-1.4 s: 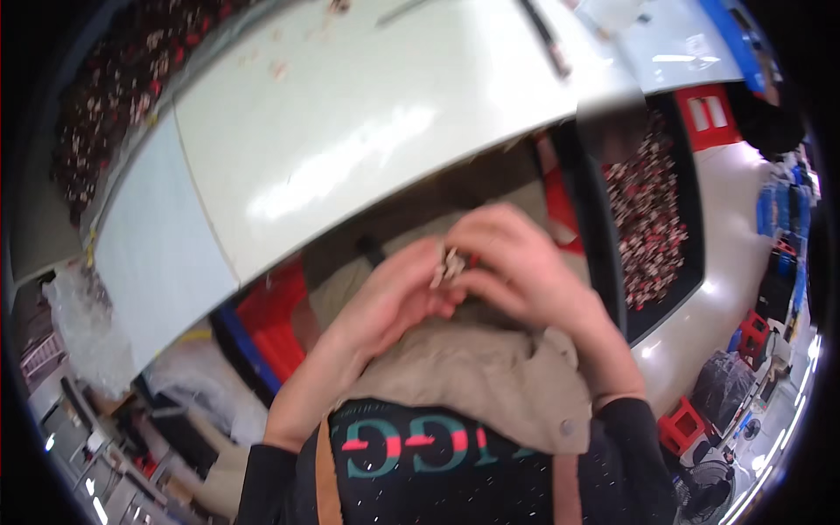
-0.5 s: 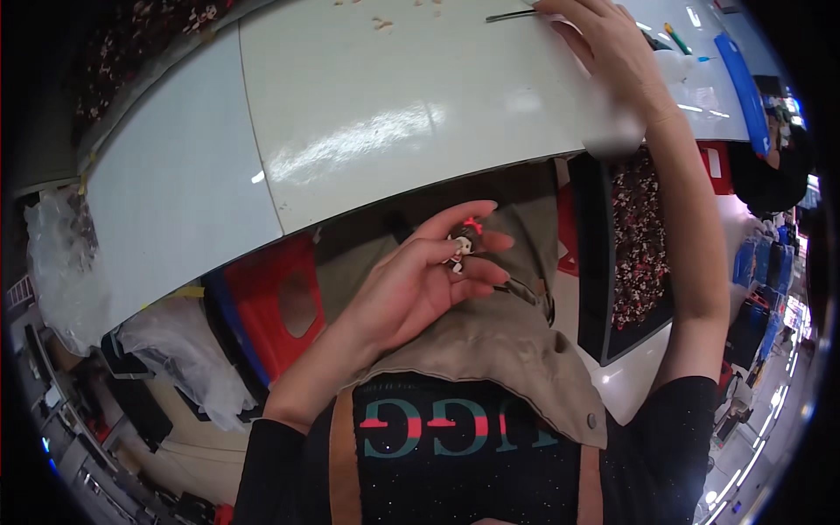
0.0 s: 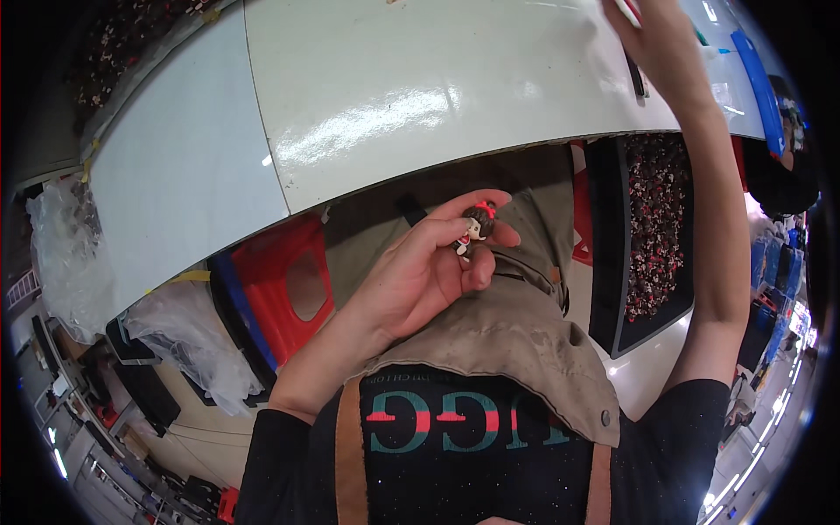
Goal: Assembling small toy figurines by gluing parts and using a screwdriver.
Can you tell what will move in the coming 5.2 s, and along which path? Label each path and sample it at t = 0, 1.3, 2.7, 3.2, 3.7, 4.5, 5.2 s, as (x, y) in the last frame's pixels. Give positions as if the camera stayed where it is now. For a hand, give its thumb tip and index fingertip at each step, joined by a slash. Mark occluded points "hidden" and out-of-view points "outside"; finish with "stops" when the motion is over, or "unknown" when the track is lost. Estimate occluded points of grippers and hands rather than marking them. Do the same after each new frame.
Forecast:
small brown monkey figurine with red bow: (475, 228) (510, 219) (495, 219) (486, 194) (487, 203) (515, 210) (524, 218)
blue-handled screwdriver: hidden (548, 232) (529, 233) (519, 214) (525, 214) (539, 213) (573, 224)
left hand: (461, 221)/(501, 195) (506, 211)/(523, 185) (495, 219)/(500, 186) (504, 211)/(492, 169) (483, 163)/(514, 177) (510, 162)/(522, 184) (519, 172)/(544, 197)
right hand: outside (575, 261)/(565, 237) (557, 264)/(544, 242) (538, 247)/(533, 229) (545, 249)/(539, 228) (554, 250)/(549, 227) (586, 254)/(581, 237)

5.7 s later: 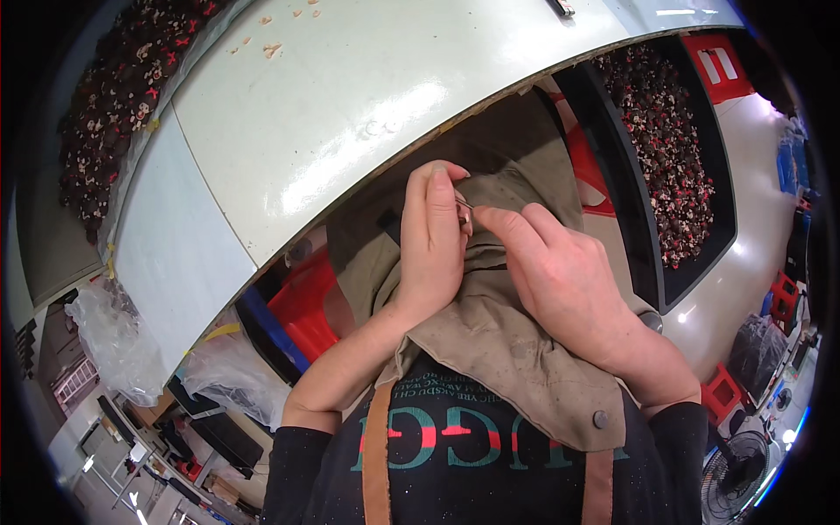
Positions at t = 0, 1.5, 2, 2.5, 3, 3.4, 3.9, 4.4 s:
small brown monkey figurine with red bow: (462, 213) (467, 213) (479, 226) (492, 203) (485, 175) (499, 192) (514, 212) (484, 188)
blue-handled screwdriver: (470, 207) (501, 212) (502, 214) (538, 227) (516, 207) (530, 210) (546, 215) (511, 206)
left hand: (437, 171)/(466, 175) (465, 173)/(493, 183) (478, 183)/(498, 189) (509, 194)/(522, 189) (506, 167)/(517, 168) (514, 193)/(523, 202) (531, 226)/(539, 206) (495, 203)/(499, 174)
right hand: (519, 250)/(490, 220) (542, 240)/(526, 219) (539, 239)/(524, 219) (556, 238)/(541, 226) (541, 243)/(525, 223) (563, 230)/(548, 228) (589, 229)/(575, 225) (540, 240)/(528, 224)

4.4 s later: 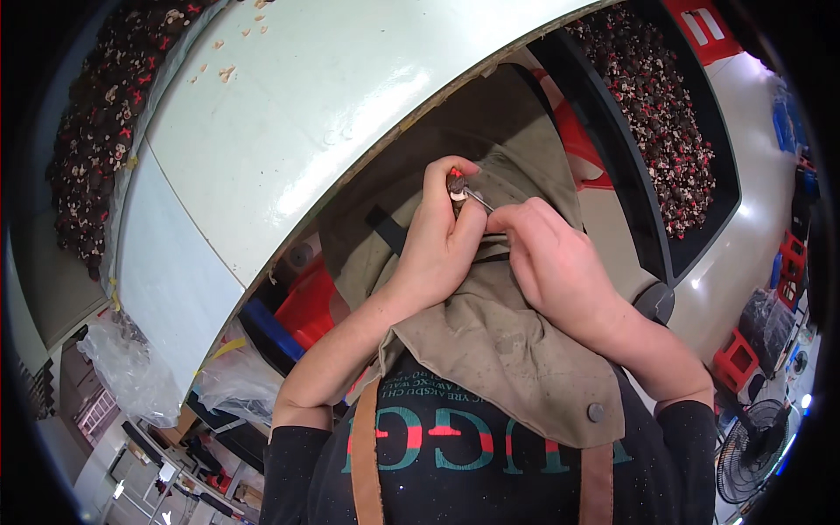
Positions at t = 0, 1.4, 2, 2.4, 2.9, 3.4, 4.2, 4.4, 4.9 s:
small brown monkey figurine with red bow: (457, 188) (440, 183) (476, 209) (480, 210) (487, 221) (490, 235) (445, 200) (442, 197) (443, 183)
blue-handled screwdriver: (484, 203) (457, 195) (486, 200) (505, 204) (514, 208) (522, 211) (493, 218) (489, 218) (462, 195)
left hand: (470, 202)/(472, 170) (448, 197)/(457, 154) (477, 222)/(489, 198) (482, 220)/(502, 197) (488, 229)/(511, 206) (487, 240)/(520, 225) (439, 200)/(469, 178) (439, 200)/(465, 179) (449, 197)/(441, 156)
right hand: (520, 236)/(504, 222) (503, 243)/(475, 206) (553, 217)/(527, 206) (559, 198)/(552, 191) (551, 191)/(550, 182) (555, 196)/(541, 194) (517, 234)/(499, 210) (513, 233)/(494, 209) (501, 232)/(484, 203)

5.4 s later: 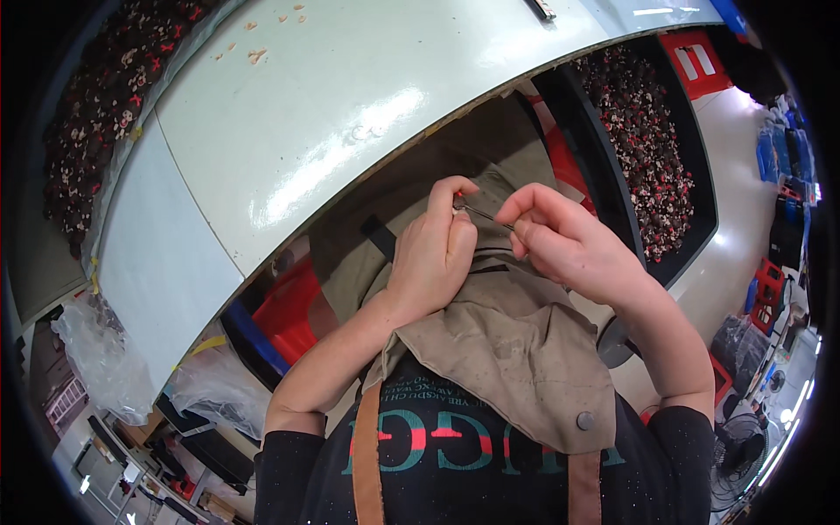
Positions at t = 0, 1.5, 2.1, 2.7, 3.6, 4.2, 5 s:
small brown monkey figurine with red bow: (459, 205) (465, 209) (459, 208) (462, 222) (475, 238) (495, 258) (480, 219)
blue-handled screwdriver: (501, 223) (493, 228) (492, 220) (490, 237) (486, 244) (539, 239) (518, 239)
left hand: (460, 217)/(462, 190) (464, 223)/(475, 196) (451, 189)/(475, 188) (456, 180)/(484, 206) (467, 186)/(484, 211) (503, 214)/(511, 244) (501, 237)/(507, 216)
right hand: (521, 232)/(504, 220) (537, 266)/(513, 235) (523, 253)/(500, 236) (521, 276)/(493, 253) (506, 272)/(492, 258) (543, 201)/(541, 216) (537, 261)/(532, 255)

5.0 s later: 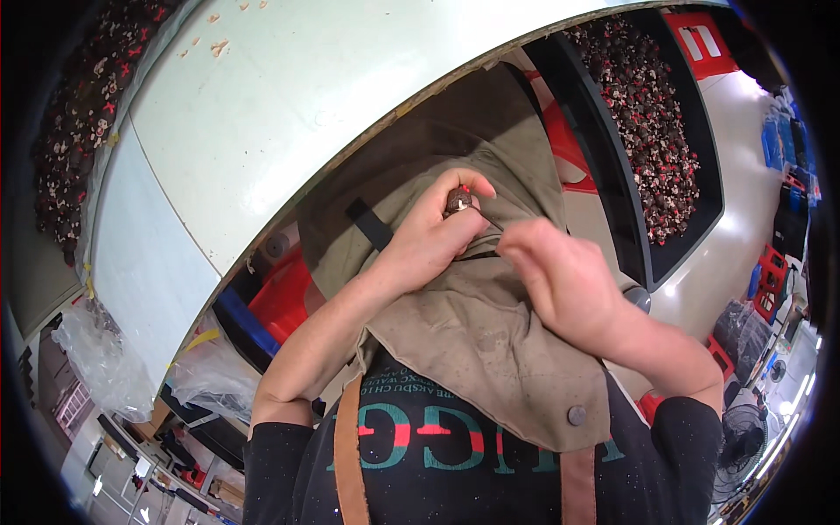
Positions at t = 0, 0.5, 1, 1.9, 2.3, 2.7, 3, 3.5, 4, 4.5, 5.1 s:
small brown monkey figurine with red bow: (458, 202) (474, 218) (462, 211) (453, 192) (482, 234) (477, 231) (474, 223) (488, 251) (456, 209) (466, 248) (457, 210)
blue-handled screwdriver: (496, 226) (543, 203) (541, 195) (482, 242) (561, 223) (557, 210) (516, 230) (548, 208) (535, 207) (517, 207) (482, 233)
left hand: (481, 222)/(488, 198) (503, 240)/(509, 194) (465, 201)/(500, 171) (475, 182)/(481, 179) (505, 243)/(516, 206) (500, 246)/(511, 196) (491, 239)/(503, 184) (510, 274)/(530, 209) (495, 221)/(488, 176) (502, 279)/(518, 219) (487, 222)/(487, 180)
right hand: (519, 250)/(513, 244) (543, 139)/(543, 165) (556, 150)/(552, 170) (509, 236)/(504, 230) (562, 166)/(559, 197) (550, 159)/(551, 191) (543, 252)/(533, 248) (532, 148)/(536, 175) (502, 271)/(500, 245) (494, 137)/(507, 153) (496, 278)/(495, 262)

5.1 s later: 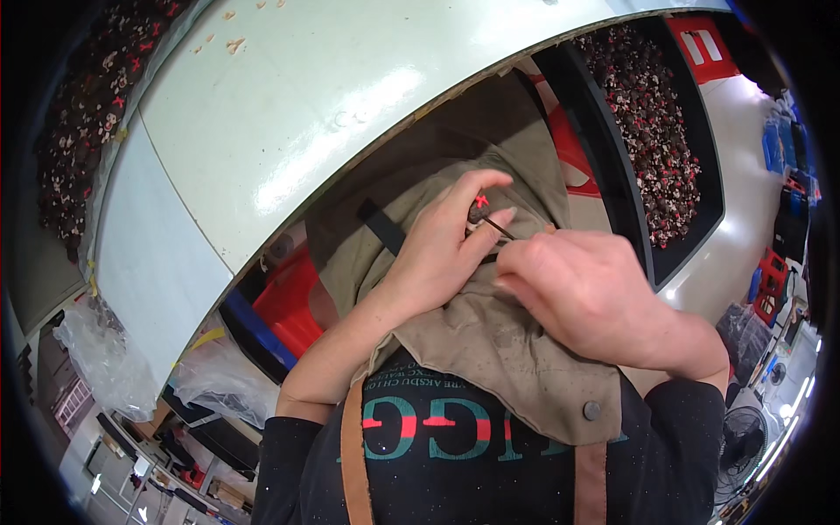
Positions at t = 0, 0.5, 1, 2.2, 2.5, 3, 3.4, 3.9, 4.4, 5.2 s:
small brown monkey figurine with red bow: (478, 211) (475, 221) (485, 241) (476, 217) (477, 207) (446, 199) (437, 188) (428, 186) (426, 184) (430, 195)
blue-handled screwdriver: (507, 234) (521, 219) (534, 205) hidden hidden (556, 237) (518, 236) (497, 231) (515, 219) (498, 235)
left hand: (506, 224)/(507, 183) (504, 223)/(494, 180) (524, 250)/(519, 197) (506, 225)/(496, 188) (492, 221)/(487, 169) (423, 159)/(482, 184) (407, 152)/(464, 169) (398, 154)/(452, 155) (393, 153)/(433, 149) (401, 160)/(456, 153)
right hand: (518, 278)/(520, 262) (509, 233)/(514, 226) (517, 152)/(532, 180) (524, 211)/(532, 200) (524, 230)/(533, 211) (573, 270)/(580, 240) (531, 281)/(534, 254) (506, 270)/(509, 249) (519, 249)/(526, 223) (504, 271)/(508, 250)

